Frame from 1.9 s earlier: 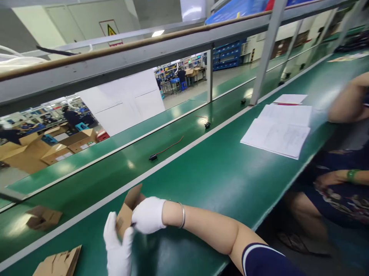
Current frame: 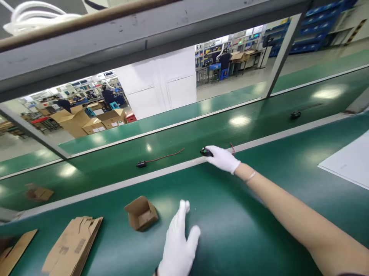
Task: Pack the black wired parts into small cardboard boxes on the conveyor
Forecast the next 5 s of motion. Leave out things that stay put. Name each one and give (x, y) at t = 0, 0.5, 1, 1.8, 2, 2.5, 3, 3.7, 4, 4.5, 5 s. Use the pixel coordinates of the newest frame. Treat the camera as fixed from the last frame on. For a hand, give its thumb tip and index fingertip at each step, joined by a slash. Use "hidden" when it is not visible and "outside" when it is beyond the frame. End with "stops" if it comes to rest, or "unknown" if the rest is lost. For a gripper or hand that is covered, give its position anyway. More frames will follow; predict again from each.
small cardboard box: (142, 214) (142, 214) (142, 214) (142, 214) (142, 214) (142, 214) (140, 211) (136, 208) (150, 193) (142, 199) (138, 202)
black part with red wire: (206, 153) (154, 241) (168, 272) outside outside (145, 262) (134, 227) (136, 212) (140, 208) (145, 203) hidden
left hand: (194, 228)/(182, 201) (155, 220)/(159, 209) outside/(183, 243) outside/(176, 218) (187, 275)/(166, 215) (165, 236)/(143, 213) (149, 219)/(129, 199) (149, 210)/(132, 193) (151, 207)/(138, 185) (160, 205)/(153, 182) unknown
right hand: (207, 156)/(205, 150) (185, 235)/(178, 237) (168, 223)/(169, 222) (171, 241)/(172, 242) (169, 239)/(173, 243) (150, 274)/(152, 236) (141, 211)/(135, 209) (144, 201)/(141, 201) (150, 202)/(153, 198) (151, 193)/(153, 191) (157, 203)/(156, 202)

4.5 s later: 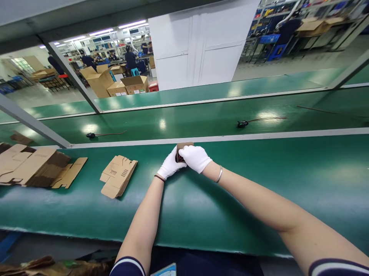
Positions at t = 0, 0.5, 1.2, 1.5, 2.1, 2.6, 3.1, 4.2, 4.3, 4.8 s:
small cardboard box: (184, 152) (183, 152) (177, 149) (170, 132) (111, 129) stops
black part with red wire: (180, 158) hidden hidden hidden (162, 130) hidden hidden hidden hidden hidden
small cardboard box: hidden hidden hidden (116, 177) (124, 172) (198, 174) (198, 174) (191, 166) (192, 168) (175, 158)
right hand: (183, 153)/(182, 153) (186, 163)/(183, 162) (184, 162)/(178, 161) (175, 142)/(171, 142) (166, 152)/(161, 144) (184, 148)/(177, 145) (188, 147)/(182, 149) (192, 154)/(187, 150) (193, 155)/(185, 153) (198, 145)/(184, 144)

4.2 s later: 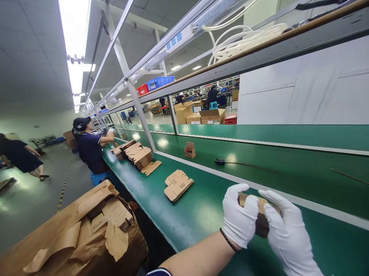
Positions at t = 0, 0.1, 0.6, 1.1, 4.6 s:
small cardboard box: (190, 150) (190, 150) (190, 150) (190, 150) (228, 185)
small cardboard box: (259, 214) (260, 216) (243, 192) (258, 207) hidden
left hand: (254, 195)/(254, 195) (251, 195)/(259, 200) (250, 206)/(219, 177) (249, 218)/(231, 184) (249, 214)/(242, 202)
right hand: (265, 203)/(259, 196) (266, 204)/(255, 198) (278, 196)/(255, 188) (246, 219)/(249, 225) unknown

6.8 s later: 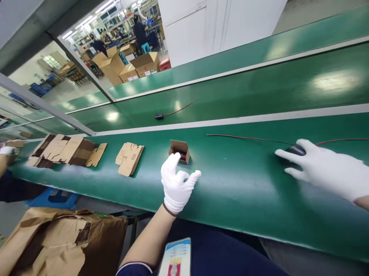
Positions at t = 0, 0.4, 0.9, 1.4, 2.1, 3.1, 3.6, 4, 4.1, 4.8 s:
small cardboard box: (180, 151) (180, 151) (180, 151) (185, 154) (172, 162) stops
black part with red wire: (181, 156) (181, 156) (181, 157) (181, 158) (180, 162) (163, 198) hidden hidden hidden (173, 206)
black part with red wire: (281, 116) (313, 145) stops
black part with red wire: (271, 130) (300, 169) stops
left hand: (196, 172)/(187, 176) (182, 190)/(168, 186) (171, 176)/(156, 155) (189, 168)/(175, 141) (184, 188)/(158, 161) (190, 190)/(142, 192) unknown

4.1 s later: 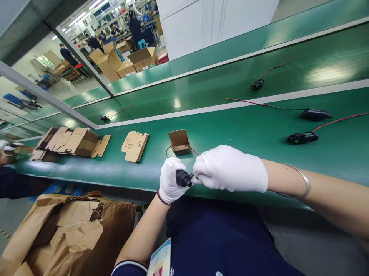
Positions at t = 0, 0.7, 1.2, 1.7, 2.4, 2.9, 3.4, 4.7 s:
black part with red wire: hidden (184, 174) (179, 167) (180, 161) (179, 161) (178, 162) (177, 160) (180, 162)
right hand: (200, 171)/(204, 173) (201, 174)/(208, 176) (202, 164)/(200, 166) (197, 159)/(194, 161) (188, 157)/(192, 161) (185, 157)/(189, 157) (189, 159)/(182, 159) (185, 159)/(193, 164)

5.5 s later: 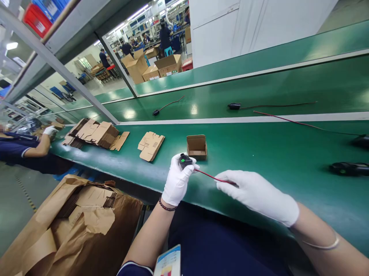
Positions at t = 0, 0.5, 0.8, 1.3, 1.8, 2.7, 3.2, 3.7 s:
black part with red wire: (186, 162) (208, 188) (188, 170) (199, 174) (194, 159) (195, 152) (194, 153) (200, 153)
left hand: (194, 164)/(187, 155) (225, 205)/(213, 165) (201, 172)/(192, 161) (215, 181)/(197, 156) (207, 167)/(177, 147) (199, 158)/(195, 146) stops
right hand: (217, 182)/(212, 183) (207, 162)/(204, 163) (207, 176)/(202, 175) (208, 171)/(206, 174) (198, 155)/(194, 153) (200, 148)/(200, 148) (202, 151)/(197, 152) (209, 136)/(208, 139)

